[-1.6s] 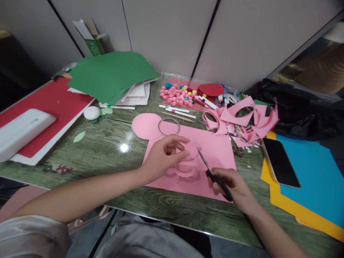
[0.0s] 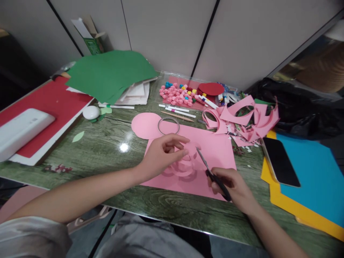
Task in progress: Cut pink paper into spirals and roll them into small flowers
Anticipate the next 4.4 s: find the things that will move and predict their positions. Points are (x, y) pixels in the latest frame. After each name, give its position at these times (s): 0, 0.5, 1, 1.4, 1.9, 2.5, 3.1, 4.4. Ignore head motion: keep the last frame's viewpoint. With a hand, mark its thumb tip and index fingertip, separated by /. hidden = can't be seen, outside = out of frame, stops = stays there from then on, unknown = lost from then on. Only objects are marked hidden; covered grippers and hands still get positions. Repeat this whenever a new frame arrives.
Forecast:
left hand: (188, 153)/(188, 143) (188, 154)/(192, 146) (186, 152)/(193, 147) (189, 153)/(191, 142) (187, 151)/(188, 143) (187, 154)/(191, 147) (184, 152)/(192, 147) (185, 155)/(194, 150)

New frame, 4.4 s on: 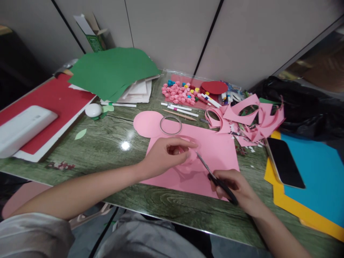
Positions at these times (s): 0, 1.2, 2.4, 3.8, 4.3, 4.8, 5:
black-handled scissors: (214, 178) (215, 178) (216, 180) (286, 172) stops
pink paper spiral: (189, 156) (190, 153) (190, 155) (198, 154) (198, 152) stops
left hand: (188, 154)/(197, 149) (190, 155)/(197, 148) (186, 153)/(196, 151) (195, 156)/(186, 149) (195, 154)/(194, 149) (194, 154)/(195, 143) (196, 155)/(194, 143)
right hand: (210, 188)/(219, 194) (210, 188)/(219, 194) (213, 189)/(225, 197) (206, 159)/(202, 146) (202, 154)/(204, 154) (208, 158)/(204, 159) (209, 160)/(200, 161)

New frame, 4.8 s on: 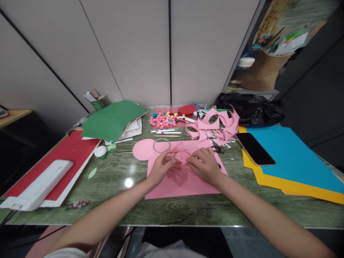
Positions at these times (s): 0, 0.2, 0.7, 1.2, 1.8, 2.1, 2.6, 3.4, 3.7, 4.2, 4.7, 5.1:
pink paper spiral: (181, 158) (181, 157) (181, 156) (181, 156) (179, 159) (183, 161) (183, 156) (183, 164) (180, 165) (178, 160) (183, 159) (174, 149)
left hand: (177, 160)/(178, 153) (179, 160)/(178, 153) (177, 160)/(175, 156) (180, 163)/(175, 147) (173, 154)/(174, 145) (178, 163)/(179, 155) (171, 152)/(171, 148) (176, 158)/(184, 161) (176, 156)/(181, 161) (174, 156)/(176, 155) (178, 166)/(182, 163) (167, 149)/(168, 144)
right hand: (190, 160)/(189, 163) (191, 162)/(186, 165) (183, 163)/(184, 150) (185, 162)/(189, 164) (185, 166)/(188, 166) (186, 161)/(190, 162) (190, 155)/(192, 156) (195, 158)/(189, 157) (191, 166)/(184, 165) (187, 168)/(184, 156) (190, 161)/(184, 147) (196, 154)/(189, 148)

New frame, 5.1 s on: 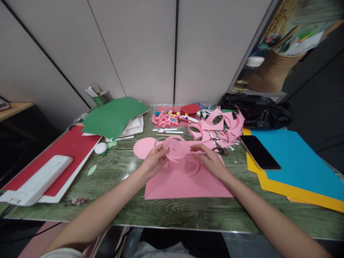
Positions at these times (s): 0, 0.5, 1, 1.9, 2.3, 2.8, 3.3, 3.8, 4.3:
pink paper spiral: (177, 150) (177, 152) (184, 160) (194, 157) (188, 158) (185, 174) stops
left hand: (169, 149)/(170, 144) (169, 151)/(169, 147) (180, 160)/(182, 156) (174, 155)/(172, 148) (186, 184)/(195, 175) (186, 183)/(193, 176) (190, 203)/(197, 176) (178, 180)/(179, 175) (153, 156)/(149, 150)
right hand: (199, 155)/(192, 149) (186, 172)/(177, 165) (188, 160)/(188, 161) (201, 155)/(203, 158) (197, 152)/(194, 146) (198, 155)/(193, 154) (200, 155)/(192, 153) (203, 152)/(196, 152) (208, 156)/(202, 149)

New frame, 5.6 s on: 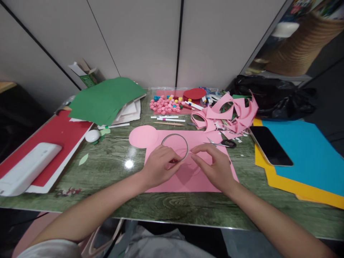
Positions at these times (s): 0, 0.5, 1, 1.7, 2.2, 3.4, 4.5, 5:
thin roll of tape: (175, 147) (173, 146) (173, 148) (176, 150) (153, 135) stops
small white piece of tape: hidden hidden hidden hidden (194, 155) (186, 159) (189, 160) (188, 162)
left hand: (182, 162)/(180, 162) (181, 160)/(179, 161) (181, 160)/(178, 162) (184, 169)/(183, 171) (166, 145)/(164, 138) (187, 165)/(190, 162) (176, 174)/(186, 166) (176, 173)/(186, 166)
right hand: (194, 156)/(192, 152) (193, 156)/(193, 157) (192, 157)/(189, 157) (194, 156)/(193, 157) (199, 154)/(195, 156) (191, 159)/(189, 160) (191, 158)/(191, 162) (190, 159)/(192, 163)

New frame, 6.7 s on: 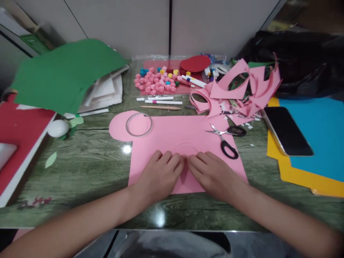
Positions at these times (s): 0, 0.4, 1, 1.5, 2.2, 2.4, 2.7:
pink paper spiral: (185, 157) (185, 157) (179, 154) (185, 155) (192, 156) (192, 157) (191, 159)
left hand: (175, 169)/(182, 157) (176, 161)/(181, 153) (178, 143)/(182, 143) (178, 139)/(180, 134) (193, 153)/(193, 155) stops
right hand: (194, 169)/(186, 161) (196, 169)/(187, 160) (198, 170)/(187, 159) (202, 154)/(195, 148) (206, 150)/(197, 155) (203, 150)/(198, 152) (200, 153)/(196, 155)

